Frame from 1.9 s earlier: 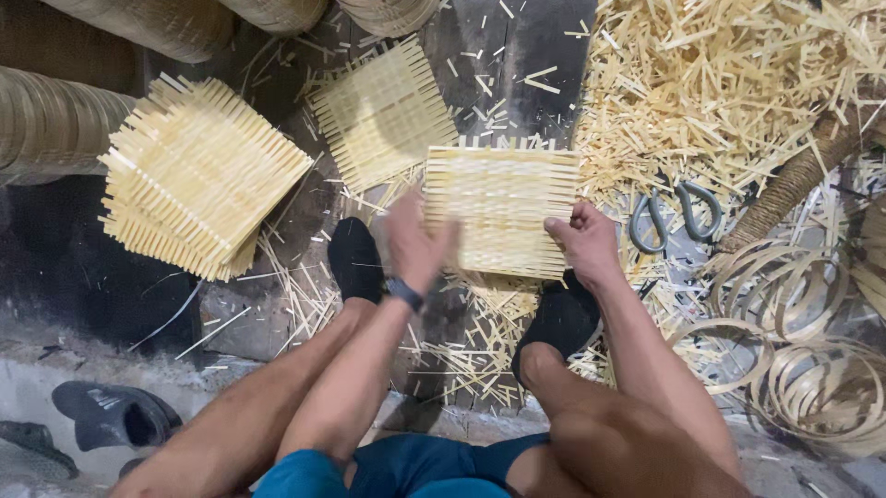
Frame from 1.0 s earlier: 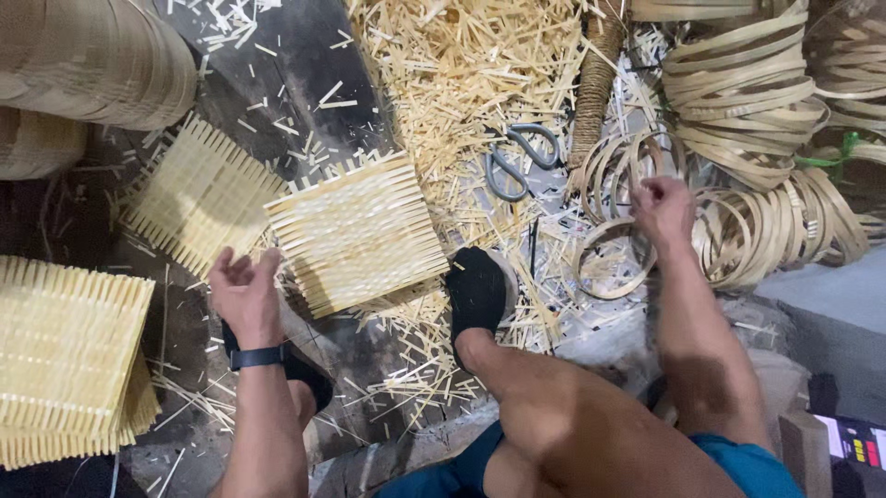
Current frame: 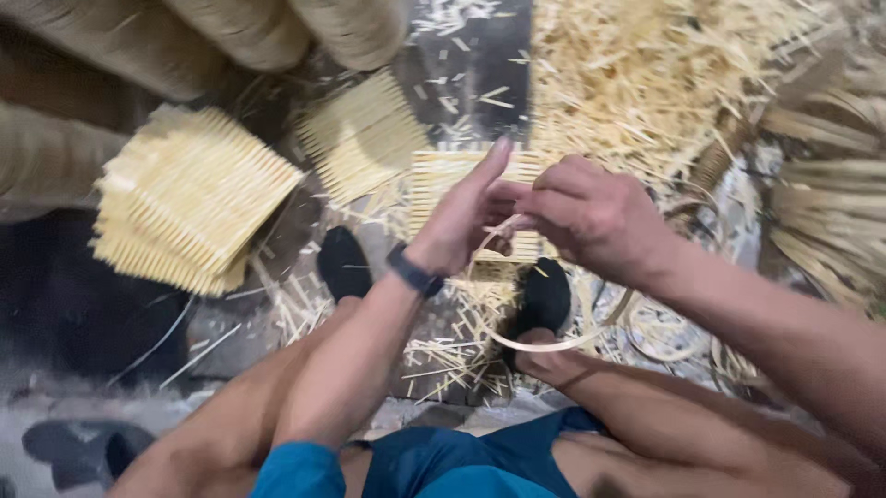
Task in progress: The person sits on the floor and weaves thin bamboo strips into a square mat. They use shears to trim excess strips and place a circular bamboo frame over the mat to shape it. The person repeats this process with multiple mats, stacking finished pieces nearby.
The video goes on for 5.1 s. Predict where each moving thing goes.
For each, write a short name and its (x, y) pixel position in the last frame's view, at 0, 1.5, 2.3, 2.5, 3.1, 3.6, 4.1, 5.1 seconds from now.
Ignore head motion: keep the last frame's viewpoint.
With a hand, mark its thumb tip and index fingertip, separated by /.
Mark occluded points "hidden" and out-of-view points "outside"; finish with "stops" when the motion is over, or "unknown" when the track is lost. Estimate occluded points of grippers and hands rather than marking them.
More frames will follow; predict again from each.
woven bamboo mat: (464, 201) (464, 201) (464, 201) (464, 201) (464, 201) (464, 201) (484, 203) (476, 205)
bamboo hoop: (554, 284) (481, 217) (472, 214) (472, 212) (476, 211) (472, 217) (482, 214) (476, 211)
left hand: (499, 153)/(521, 214) (434, 163)/(431, 185) (428, 211)/(420, 205) (428, 211)/(420, 205) (431, 219)/(422, 213) (429, 219)/(421, 211) (472, 165)/(472, 158) (461, 159)/(458, 166)
right hand: (526, 217)/(527, 201) (523, 156)/(534, 188) (517, 207)/(523, 201) (516, 207)/(521, 200) (519, 202)/(524, 199) (516, 205)/(521, 201) (469, 254)/(469, 272) (478, 152)/(482, 167)

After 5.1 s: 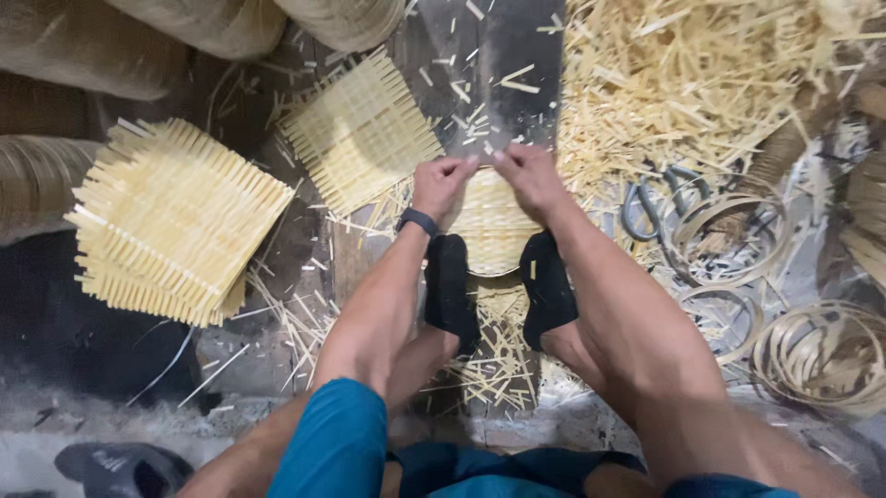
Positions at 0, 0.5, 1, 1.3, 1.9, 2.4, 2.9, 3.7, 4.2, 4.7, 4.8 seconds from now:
woven bamboo mat: (491, 221) (489, 232) (535, 257) (546, 233) (575, 210) (495, 192) (501, 192) (491, 198) (503, 191) (505, 182) (504, 182)
bamboo hoop: (491, 221) (488, 226) (496, 222) (496, 219) (520, 200) (519, 214) stops
round wooden mold with handle: hidden hidden (496, 216) (497, 217) (521, 200) (524, 213) (530, 215) (523, 218) (530, 221) (526, 214) (526, 215)
metal shears: (659, 198) (659, 198) (659, 198) (659, 198) (645, 216) (626, 240) (608, 205) (600, 205) (580, 195) (599, 202) (603, 199)
bunch of bamboo hoops: (727, 235) (727, 235) (727, 235) (779, 269) (801, 256) stops
left hand: (474, 161)/(471, 166) (496, 194)/(477, 177) (476, 263)/(483, 231) (501, 245)/(456, 189) (536, 233)/(527, 164) (524, 245)/(507, 180) (523, 251)/(525, 185) (539, 249)/(509, 184) (521, 260)/(534, 181) (527, 253)/(517, 184) (523, 255)/(526, 185)
right hand: (494, 155)/(498, 169) (531, 147)/(531, 155) (643, 259)/(647, 246) (690, 271)/(696, 249) (635, 235)/(661, 210) (618, 253)/(655, 238) (604, 222)/(636, 206) (601, 221)/(633, 210) (601, 207)/(629, 199) (610, 206)/(634, 205) (610, 209)/(636, 204)

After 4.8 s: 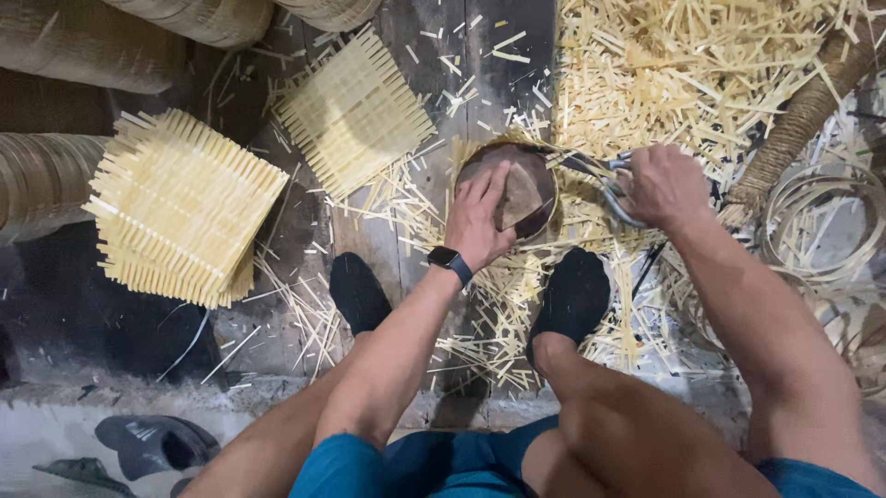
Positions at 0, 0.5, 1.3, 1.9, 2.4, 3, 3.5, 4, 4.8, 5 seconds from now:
round wooden mold with handle: (511, 191) (512, 201) (508, 192) (504, 195) (506, 203) (507, 214) (507, 207) (510, 210) (512, 206) (535, 207)
metal shears: (604, 172) (580, 171) (587, 165) (584, 168) (592, 167) (580, 172) (594, 172) stops
left hand: (511, 232)/(507, 160) (490, 229)/(531, 180) (497, 233)/(499, 155) (504, 241)/(522, 166) (493, 240)/(530, 183) (481, 178)/(473, 168) (481, 173)/(473, 164) (471, 223)/(469, 229) (473, 223)/(467, 210) (492, 218)/(483, 195)
right hand: (611, 181)/(641, 175) (592, 185)/(631, 165) (605, 183)/(636, 172) (610, 181)/(632, 177) (607, 184)/(625, 180) (584, 196)/(603, 165) (547, 184)/(555, 183) (555, 216)/(558, 220) (552, 219)/(568, 206) (531, 226)/(565, 196)

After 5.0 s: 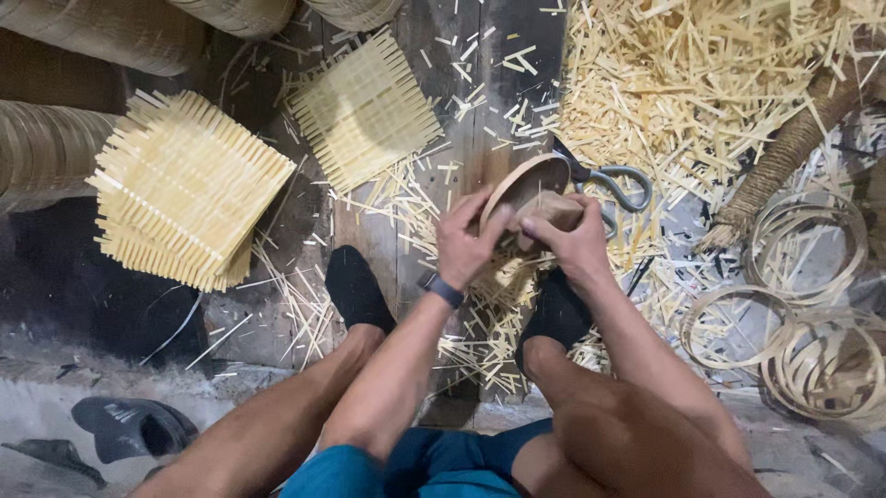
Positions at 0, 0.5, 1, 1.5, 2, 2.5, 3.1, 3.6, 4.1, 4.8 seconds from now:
woven bamboo mat: hidden (485, 195) (490, 41) outside stops
woven bamboo mat: (364, 112) (364, 112) (364, 112) (364, 112) (350, 109) (373, 100) (503, 191) stops
bamboo hoop: (525, 198) (485, 195) (490, 41) outside stops
round wooden mold with handle: (541, 206) (614, 211) (604, 238) (547, 195) (500, 194) (503, 186) hidden hidden hidden hidden
bamboo hoop: hidden hidden hidden hidden hidden hidden hidden hidden (797, 164) (542, 271)
left hand: (499, 213)/(491, 192) (460, 168)/(447, 157) (483, 114)/(500, 100) (510, 140)/(508, 136) (384, 169)/(363, 118) (393, 169)/(392, 159) (452, 196)/(446, 186) (440, 168)/(402, 137) (608, 209)/(614, 186) (506, 116)/(528, 199)
right hand: (535, 225)/(569, 199) (650, 217)/(616, 199) (636, 241)/(623, 226) (595, 200)/(554, 181) (545, 208)/(534, 222) (581, 199)/(562, 201) (548, 206)/(554, 199) (723, 236)/(744, 231) (716, 205)/(721, 205) (522, 201)/(522, 187)

